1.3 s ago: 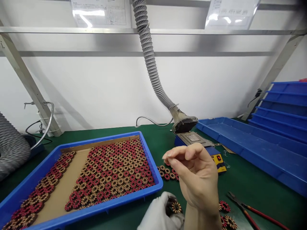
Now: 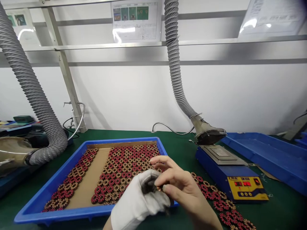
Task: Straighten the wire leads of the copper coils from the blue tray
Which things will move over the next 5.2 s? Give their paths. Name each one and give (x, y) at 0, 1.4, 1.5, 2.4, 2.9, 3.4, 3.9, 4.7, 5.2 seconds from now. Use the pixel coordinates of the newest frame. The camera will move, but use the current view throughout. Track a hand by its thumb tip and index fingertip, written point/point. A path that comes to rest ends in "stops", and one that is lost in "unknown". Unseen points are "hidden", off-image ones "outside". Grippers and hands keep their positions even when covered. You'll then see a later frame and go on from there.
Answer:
copper wire coil: (159, 187) (156, 187) (156, 186) (158, 181) (160, 183) (160, 184) (159, 184) (148, 177) (164, 192)
left hand: (172, 192)/(166, 187) (173, 196)/(163, 188) (174, 194)/(162, 188) (157, 177)/(164, 178) (160, 178)/(167, 175) (161, 178)/(165, 187) (157, 175)/(162, 172) (153, 181)/(156, 175) (170, 193)/(160, 193)
right hand: (161, 184)/(154, 183) (161, 183)/(162, 194) (160, 184)/(165, 198) (162, 176)/(163, 193) (164, 174)/(166, 192) (164, 171)/(166, 190) (162, 170)/(165, 189) (163, 181)/(168, 195) (167, 174)/(168, 188)

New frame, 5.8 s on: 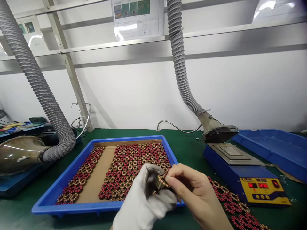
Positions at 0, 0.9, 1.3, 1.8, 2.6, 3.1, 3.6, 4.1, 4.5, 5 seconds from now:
copper wire coil: (162, 183) (165, 183) (164, 182) (162, 180) (161, 187) (163, 181) (167, 187) (163, 179) (157, 182) (165, 188)
left hand: (169, 183)/(161, 177) (164, 179)/(169, 178) (164, 178)/(171, 176) (160, 179)/(170, 171) (181, 203)/(165, 180) (161, 175)/(166, 174) (166, 175)/(166, 178) (166, 174)/(171, 171) (163, 181)/(164, 181) (174, 180)/(169, 186)
right hand: (165, 176)/(167, 191) (169, 174)/(168, 186) (167, 173)/(170, 190) (167, 172)/(166, 179) (164, 182)/(165, 194) (167, 178)/(166, 192) (169, 173)/(170, 189) (168, 171)/(166, 182) (170, 178)/(170, 189) (165, 183)/(163, 190)

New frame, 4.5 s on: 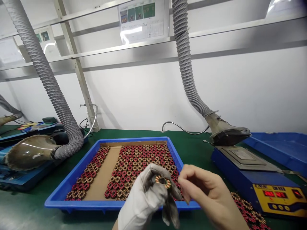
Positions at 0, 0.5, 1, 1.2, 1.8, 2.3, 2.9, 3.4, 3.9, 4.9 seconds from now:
copper wire coil: (163, 183) (170, 190) (157, 193) hidden hidden hidden hidden (155, 192) hidden hidden
left hand: (169, 183)/(170, 182) (180, 182)/(175, 188) (170, 191)/(171, 192) (166, 189)/(169, 192) (154, 190)/(162, 193) (153, 189)/(160, 192) (152, 189)/(160, 192) (150, 189)/(160, 191) (158, 190)/(163, 188) (155, 175)/(161, 175)
right hand: (176, 180)/(175, 191) (171, 184)/(168, 192) (177, 168)/(182, 189) (176, 179)/(173, 185) (173, 176)/(178, 201) (169, 185)/(165, 196) (169, 185)/(163, 192) (168, 185)/(164, 186) (170, 179)/(178, 199) (168, 181)/(167, 174)

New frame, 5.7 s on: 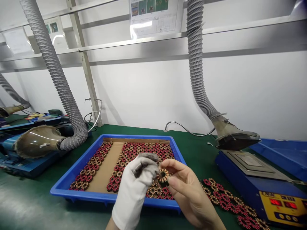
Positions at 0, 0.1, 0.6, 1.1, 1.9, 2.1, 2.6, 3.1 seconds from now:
left hand: (153, 165)/(157, 169) (146, 159)/(150, 160) (148, 159)/(149, 160) (162, 176)/(163, 168) (144, 160)/(145, 158) (150, 177)/(153, 161) (145, 172)/(149, 162) (152, 168)/(147, 166)
right hand: (168, 176)/(162, 164) (167, 179)/(163, 167) (161, 175)/(163, 166) (171, 166)/(169, 162) (164, 179)/(168, 174) (158, 184)/(165, 169) (165, 173)/(165, 168) (163, 177)/(163, 171)

